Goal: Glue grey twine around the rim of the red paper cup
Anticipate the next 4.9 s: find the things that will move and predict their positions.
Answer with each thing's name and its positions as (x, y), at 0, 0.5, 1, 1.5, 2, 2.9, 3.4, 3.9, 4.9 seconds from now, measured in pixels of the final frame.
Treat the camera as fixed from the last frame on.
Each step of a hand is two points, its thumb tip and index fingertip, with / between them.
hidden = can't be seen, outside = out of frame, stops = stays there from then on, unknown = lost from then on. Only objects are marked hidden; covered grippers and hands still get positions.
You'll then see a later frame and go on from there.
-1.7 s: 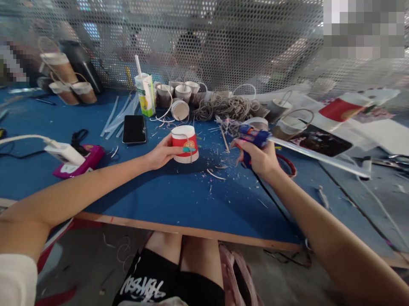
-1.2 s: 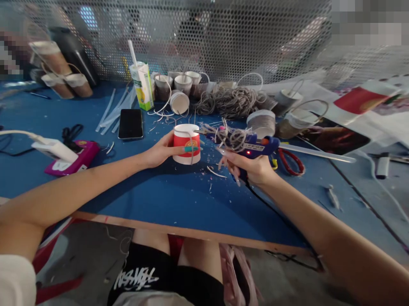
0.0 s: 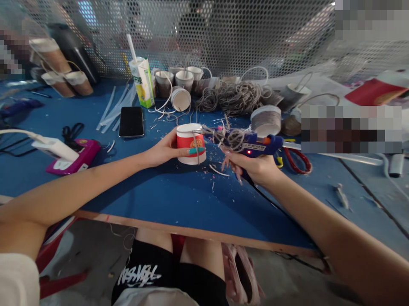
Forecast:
red and white paper cup: (190, 144) (191, 143) (191, 143) (190, 143) (190, 142) (190, 143) (190, 142) (189, 143) (184, 137)
blue hot glue gun: (253, 144) (253, 144) (254, 145) (254, 144) (255, 144) (255, 142) (256, 141) (256, 141) (262, 137)
grey twine strand: (197, 150) (197, 149) (196, 149) (197, 149) (196, 149) (196, 149) (195, 149) (195, 149) (184, 145)
left hand: (192, 151)/(195, 131) (193, 151)/(195, 131) (192, 151)/(195, 130) (192, 151)/(194, 130) (192, 150)/(193, 130) (191, 150)/(194, 130) (191, 150)/(193, 129) (190, 151)/(193, 129) (183, 139)/(191, 128)
right hand: (216, 150)/(231, 167) (218, 150)/(236, 169) (217, 151)/(236, 168) (219, 151)/(237, 168) (220, 150)/(237, 166) (222, 149)/(237, 164) (223, 148)/(238, 163) (222, 147)/(241, 163) (227, 137)/(242, 160)

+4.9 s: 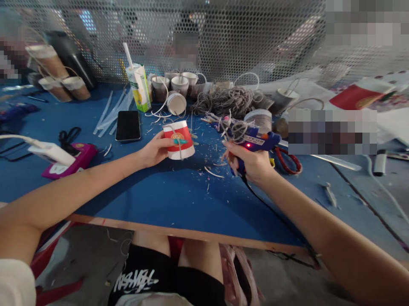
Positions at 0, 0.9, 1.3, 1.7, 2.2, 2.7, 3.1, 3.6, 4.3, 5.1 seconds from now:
red and white paper cup: (179, 140) (184, 145) (184, 145) (184, 145) (184, 146) (184, 148) (184, 148) (180, 145) (180, 144) (185, 149)
blue hot glue gun: (252, 139) (243, 146) (244, 146) (244, 145) (244, 143) (244, 143) (231, 144) (216, 158) (213, 156) (213, 156)
grey twine strand: (180, 148) (182, 152) (182, 152) (182, 152) (181, 154) (181, 156) (182, 155) (186, 153) (195, 155) (201, 150)
left hand: (178, 142)/(186, 132) (183, 152)/(189, 132) (184, 154)/(189, 132) (183, 153)/(188, 132) (184, 154)/(189, 134) (184, 158)/(191, 137) (185, 157)/(188, 136) (188, 156)/(182, 134) (193, 154)/(181, 133) (193, 164)/(188, 136)
right hand: (220, 140)/(235, 161) (213, 152)/(227, 171) (214, 153)/(228, 170) (216, 151)/(229, 168) (217, 151)/(230, 166) (215, 151)/(230, 165) (215, 149)/(231, 148) (218, 166)/(222, 142) (199, 170)/(201, 173) (217, 145)/(216, 163)

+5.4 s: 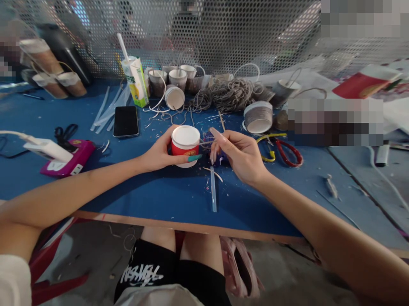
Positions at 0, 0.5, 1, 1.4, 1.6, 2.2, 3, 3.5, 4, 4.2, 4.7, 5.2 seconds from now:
red and white paper cup: (185, 145) (187, 148) (188, 152) (190, 153) stops
left hand: (191, 160)/(189, 131) (191, 164)/(191, 134) (191, 168)/(195, 136) (191, 169)/(195, 139) (190, 167)/(194, 137) (188, 165)/(193, 137) (189, 165)/(195, 137) (192, 168)/(195, 137) unknown
right hand: (216, 135)/(217, 153) (215, 136)/(215, 154) (213, 136)/(214, 155) (213, 137)/(214, 155) (214, 139)/(216, 156) (214, 141)/(216, 157) (212, 141)/(215, 157) stops

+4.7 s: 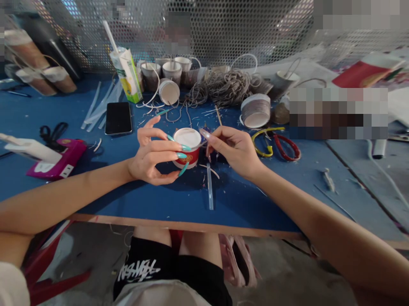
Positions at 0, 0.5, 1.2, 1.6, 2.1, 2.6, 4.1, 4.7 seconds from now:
red and white paper cup: (187, 148) (186, 149) (187, 149) (189, 148) (189, 149) (189, 150) (189, 162) (189, 161)
left hand: (181, 171)/(176, 162) (184, 175)/(172, 145) (187, 163)/(176, 125) (186, 166)/(178, 126) (186, 165)/(180, 128) (175, 176)/(173, 150) (178, 183)/(174, 129) (186, 183)/(188, 132)

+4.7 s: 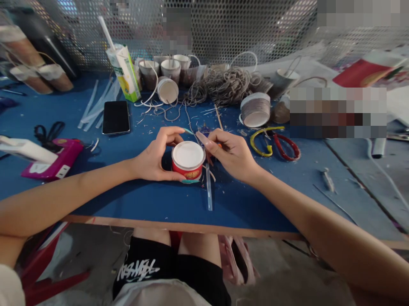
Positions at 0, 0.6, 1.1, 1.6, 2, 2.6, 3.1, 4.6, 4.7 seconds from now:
red and white paper cup: (188, 162) (190, 163) (190, 165) (188, 165) (190, 166) (185, 165) (166, 124) (169, 132) (171, 134)
blue hot glue gun: (210, 150) (210, 150) (210, 150) (210, 150) (210, 150) (210, 150) (210, 150) (247, 127) (247, 128)
grey twine strand: (204, 150) (206, 153) (208, 154) (206, 156) (207, 156) (202, 154) (183, 129) (172, 141) (174, 144)
left hand: (185, 184)/(186, 131) (183, 184)/(187, 135) (181, 184)/(189, 136) (180, 189)/(192, 138) (182, 187)/(194, 141) (178, 190)/(193, 139) (174, 139)/(166, 109) (168, 137)/(180, 127) (170, 141)/(182, 128)
right hand: (202, 140)/(210, 154) (202, 140)/(209, 153) (204, 140)/(209, 153) (203, 143)/(208, 155) (202, 145)/(207, 156) (202, 145)/(203, 154) (211, 143)/(217, 134) (211, 132)/(218, 149) (209, 133)/(221, 154)

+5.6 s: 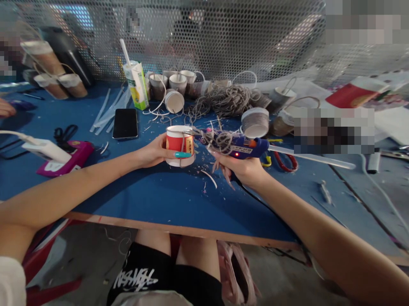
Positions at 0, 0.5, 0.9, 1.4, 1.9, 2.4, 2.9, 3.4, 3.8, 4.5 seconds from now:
right hand: (205, 149)/(221, 168) (203, 151)/(214, 165) (203, 149)/(207, 161) (203, 150)/(210, 161) (203, 150)/(220, 166) (205, 147)/(220, 164) stops

